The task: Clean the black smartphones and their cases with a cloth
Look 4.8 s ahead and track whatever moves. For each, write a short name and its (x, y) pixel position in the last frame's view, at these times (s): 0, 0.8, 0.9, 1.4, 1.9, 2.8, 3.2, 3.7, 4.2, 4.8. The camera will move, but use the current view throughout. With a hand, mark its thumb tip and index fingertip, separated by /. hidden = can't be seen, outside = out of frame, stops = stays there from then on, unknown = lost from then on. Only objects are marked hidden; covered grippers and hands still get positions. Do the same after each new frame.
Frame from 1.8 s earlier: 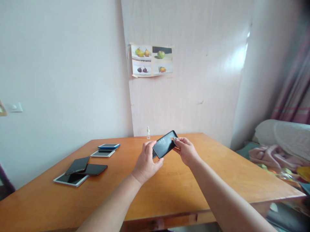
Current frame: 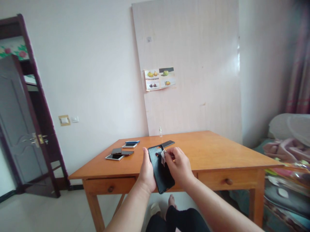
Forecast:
black phone case with white cartoon print: (161, 169) (164, 175) (165, 178) (170, 188) (163, 179) (160, 166) (161, 166) (161, 166) (160, 165) (166, 173)
small white cleaning cloth: (163, 156) (168, 166) (167, 162) (165, 164) (165, 166) (170, 172) (169, 169) (169, 170) (170, 168) (167, 164)
left hand: (148, 149)/(167, 151) (153, 159)/(152, 163) (157, 161)/(155, 165) (160, 163)/(159, 168) (156, 161)/(155, 165) (151, 154)/(151, 157) (151, 155)/(152, 156) (151, 155)/(151, 157) (150, 155)/(150, 156) (162, 163)/(164, 165)
right hand: (168, 155)/(167, 157) (170, 165)/(171, 165) (169, 163)/(169, 162) (167, 164)/(166, 161) (169, 163)/(167, 162) (173, 168)/(172, 169) (173, 166)/(172, 167) (172, 166)/(171, 168) (173, 166)/(171, 166) (172, 164)/(169, 162)

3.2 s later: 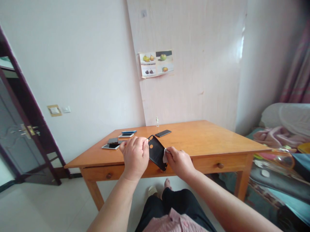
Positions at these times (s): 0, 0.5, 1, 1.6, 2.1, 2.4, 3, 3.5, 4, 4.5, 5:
black phone case with white cartoon print: (156, 153) (156, 153) (156, 152) (162, 159) (163, 157) (162, 155) (161, 153) (159, 152) (161, 155) (160, 151) (162, 159)
small white cleaning cloth: (165, 156) (165, 156) (166, 155) (163, 151) (167, 146) (167, 148) (170, 143) (172, 140) (164, 138) (170, 142) (164, 142)
left hand: (147, 142)/(148, 144) (146, 142)/(147, 144) (145, 143)/(146, 144) (158, 150)/(160, 152) (158, 150)/(159, 151) (156, 150)/(158, 151) (156, 149)/(158, 149) (152, 147)/(153, 149) (156, 150)/(157, 152) (154, 150)/(154, 149) (160, 145)/(160, 145)
right hand: (169, 153)/(167, 153) (168, 153)/(166, 155) (169, 153)/(167, 153) (168, 150)/(165, 150) (170, 146)/(169, 148) (170, 147)/(171, 152) (171, 143)/(171, 149) (175, 143)/(172, 140) (169, 143)/(168, 142) (171, 142)/(170, 145) (167, 147)/(168, 148)

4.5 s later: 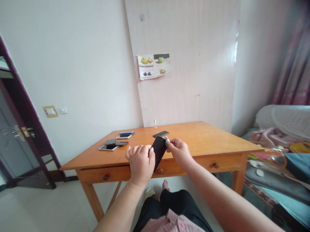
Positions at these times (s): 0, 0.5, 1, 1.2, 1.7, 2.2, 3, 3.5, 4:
black phone case with white cartoon print: (157, 152) (159, 159) (161, 162) (159, 159) (158, 157) (158, 157) (156, 145) (163, 137) (170, 144)
small white cleaning cloth: (168, 142) (161, 142) (163, 145) (165, 154) (164, 152) (164, 153) (179, 145) (182, 142) (182, 141)
left hand: (151, 151)/(152, 149) (157, 146)/(157, 145) (158, 148)/(159, 149) (154, 146)/(156, 147) (151, 143)/(153, 144) (150, 143)/(152, 144) (147, 141)/(146, 142) (157, 138)/(156, 135) (159, 141)/(162, 138)
right hand: (168, 142)/(168, 146) (164, 147)/(165, 149) (164, 146)/(166, 148) (166, 155)/(167, 159) (166, 153)/(167, 156) (166, 153)/(167, 157) (178, 140)/(177, 145) (182, 139)/(181, 142) (182, 137)/(182, 140)

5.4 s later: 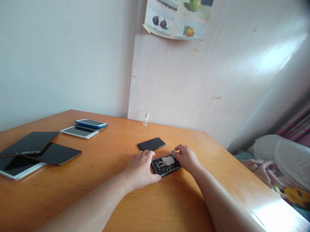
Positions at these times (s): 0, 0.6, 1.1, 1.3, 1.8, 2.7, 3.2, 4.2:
small white cleaning cloth: (174, 153) (173, 154) (171, 154) (169, 156) (163, 160) (182, 168) (177, 170) (170, 155)
right hand: (176, 152)/(176, 152) (171, 154)/(171, 156) (171, 153)/(171, 156) (165, 159)/(164, 161) (166, 163)/(165, 165) (182, 163)/(182, 164) (177, 164)/(177, 166) (176, 160)/(171, 159)

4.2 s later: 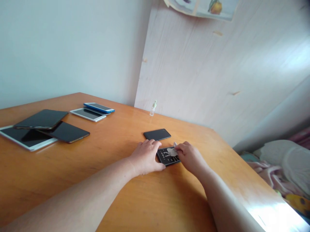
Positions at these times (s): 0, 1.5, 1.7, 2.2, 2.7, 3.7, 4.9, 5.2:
small white cleaning cloth: (175, 147) (167, 147) (165, 149) (172, 151) (160, 160) (174, 151) (171, 159) (175, 150)
left hand: (164, 167)/(161, 149) (164, 167)/(161, 140) (164, 166)/(161, 140) (164, 167)/(162, 142) stops
right hand: (181, 152)/(176, 151) (172, 154)/(165, 147) (171, 155)/(164, 149) (176, 156)/(169, 153) (168, 167)/(159, 170) (178, 153)/(175, 158) (175, 158)/(169, 152) (177, 150)/(174, 151)

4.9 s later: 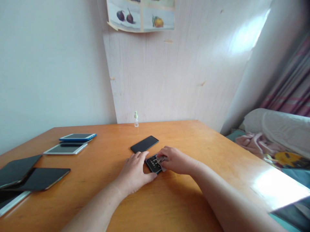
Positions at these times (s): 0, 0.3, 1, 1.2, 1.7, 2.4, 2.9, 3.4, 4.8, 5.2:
black phone case with white cartoon print: (158, 162) (159, 161) (156, 162) (161, 160) (161, 160) (159, 160) (160, 160) (160, 160) (164, 157) (157, 164)
small white cleaning cloth: (162, 164) (165, 154) (169, 151) (171, 150) (174, 153) (164, 171) (161, 171) (159, 170) (151, 165) (157, 158)
left hand: (154, 174)/(149, 153) (154, 174)/(149, 153) (154, 174)/(150, 154) (154, 174)/(149, 153) (155, 174)/(150, 154) (154, 175)/(151, 157) (154, 173)/(152, 160) (156, 175)/(152, 159) (157, 175)/(152, 165) (158, 176)/(151, 165)
right hand: (165, 162)/(159, 159) (166, 154)/(165, 155) (154, 159)/(154, 160) (172, 148)/(173, 150) (174, 152)/(175, 154) (166, 165)/(166, 165) (163, 167)/(163, 166) (161, 165)/(160, 164) (154, 162)/(155, 164) (159, 157)/(159, 159)

